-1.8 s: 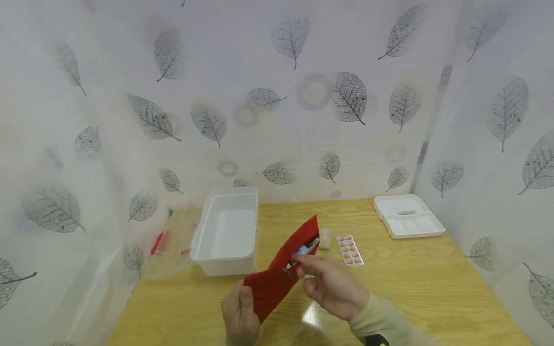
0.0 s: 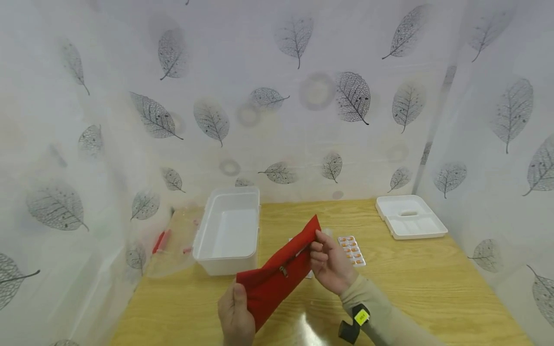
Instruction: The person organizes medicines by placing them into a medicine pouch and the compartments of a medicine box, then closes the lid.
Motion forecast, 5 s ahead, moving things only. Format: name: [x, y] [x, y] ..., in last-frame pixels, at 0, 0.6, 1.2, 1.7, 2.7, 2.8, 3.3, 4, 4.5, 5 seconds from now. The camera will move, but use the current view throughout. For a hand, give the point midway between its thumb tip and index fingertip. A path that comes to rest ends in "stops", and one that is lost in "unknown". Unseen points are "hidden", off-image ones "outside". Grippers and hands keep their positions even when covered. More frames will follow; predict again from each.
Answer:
left hand: [246, 283] [247, 284] [245, 282] [242, 280] [250, 277] [248, 278] [228, 276] [223, 274] [227, 276] [227, 272]
right hand: [317, 236] [317, 235] [320, 235] [300, 263] [291, 274] [293, 273] [317, 256] [338, 249] [342, 247] [325, 259]

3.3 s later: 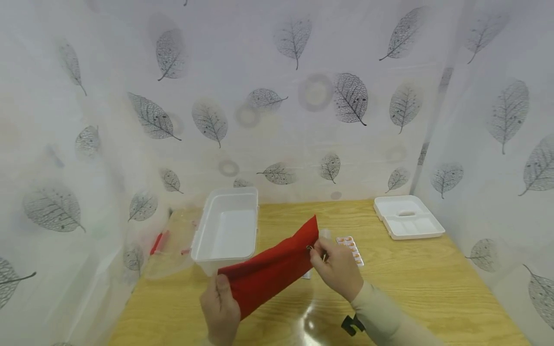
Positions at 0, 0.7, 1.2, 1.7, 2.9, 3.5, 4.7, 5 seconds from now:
red zippered pouch: [270, 270] [274, 274] [279, 277] [278, 271] [276, 275] [236, 241] [233, 219] [235, 222]
left hand: [226, 277] [221, 275] [225, 277] [226, 272] [254, 282] [217, 254] [220, 216] [224, 222]
right hand: [315, 257] [337, 249] [340, 247] [324, 259] [299, 248] [275, 226] [253, 237] [253, 237]

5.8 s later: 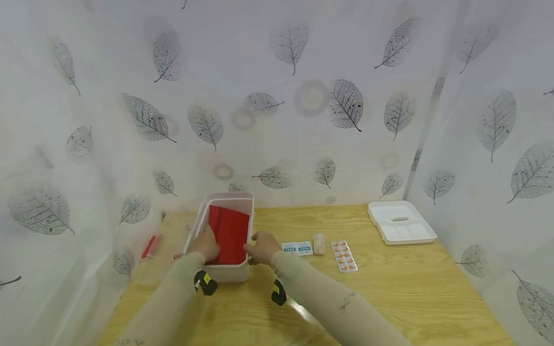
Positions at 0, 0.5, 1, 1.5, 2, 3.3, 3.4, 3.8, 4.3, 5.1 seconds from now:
red zippered pouch: [229, 235] [233, 243] [230, 264] [233, 270] [236, 276] stops
white medicine box with clear hinged lid: [223, 239] [227, 248] [224, 269] [224, 275] [223, 275] [233, 276] stops
left hand: [211, 238] [220, 238] [222, 270] [222, 278] [181, 262] [196, 259] [198, 256] [199, 255] [199, 255] [194, 253]
right hand: [247, 244] [247, 259] [233, 292] [232, 305] [278, 233] [280, 270] [281, 272] [282, 275] [285, 274] [345, 249]

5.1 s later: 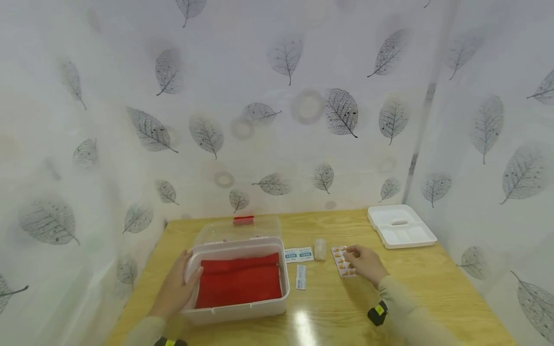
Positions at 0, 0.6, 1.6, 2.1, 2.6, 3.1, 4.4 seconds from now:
white compartment tray: [401, 226] [401, 226] [398, 249] [396, 262] [391, 266] [383, 265] [345, 316]
left hand: [196, 259] [271, 260] [349, 262] [375, 297] [370, 302] [363, 303] outside
right hand: [345, 253] [387, 244] unknown

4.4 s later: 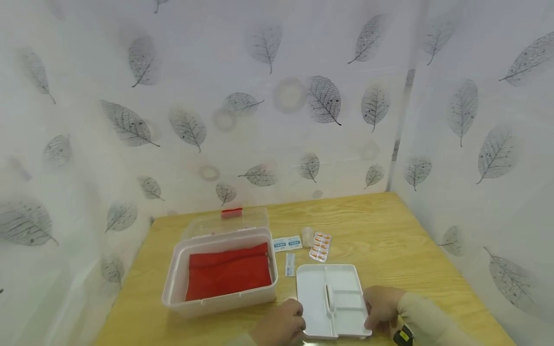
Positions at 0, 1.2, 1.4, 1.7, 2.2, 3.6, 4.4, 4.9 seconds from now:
left hand: [306, 334] [307, 321] [305, 311] [303, 308] stops
right hand: [370, 322] [360, 274] [353, 247] [345, 234] [332, 240] [328, 239] [334, 234] [333, 232]

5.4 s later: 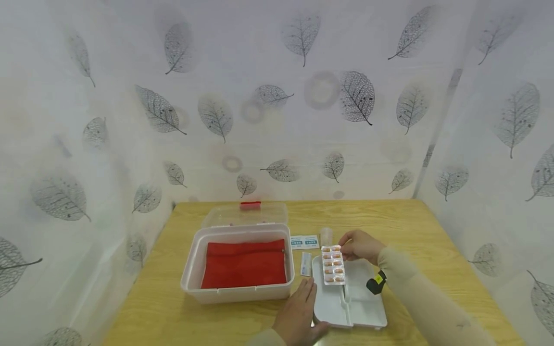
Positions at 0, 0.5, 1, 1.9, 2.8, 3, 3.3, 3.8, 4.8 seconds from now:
blister pack of orange capsules: [333, 265] [328, 281] [329, 289] [325, 297] stops
gauze bandage roll: [326, 236] [326, 236] [326, 236] [326, 236] [326, 236] [326, 236] [326, 236] [325, 239] [356, 234]
right hand: [340, 249] [334, 263] [332, 269] [332, 257] [347, 229] [341, 230] [333, 230] [326, 235] [352, 231]

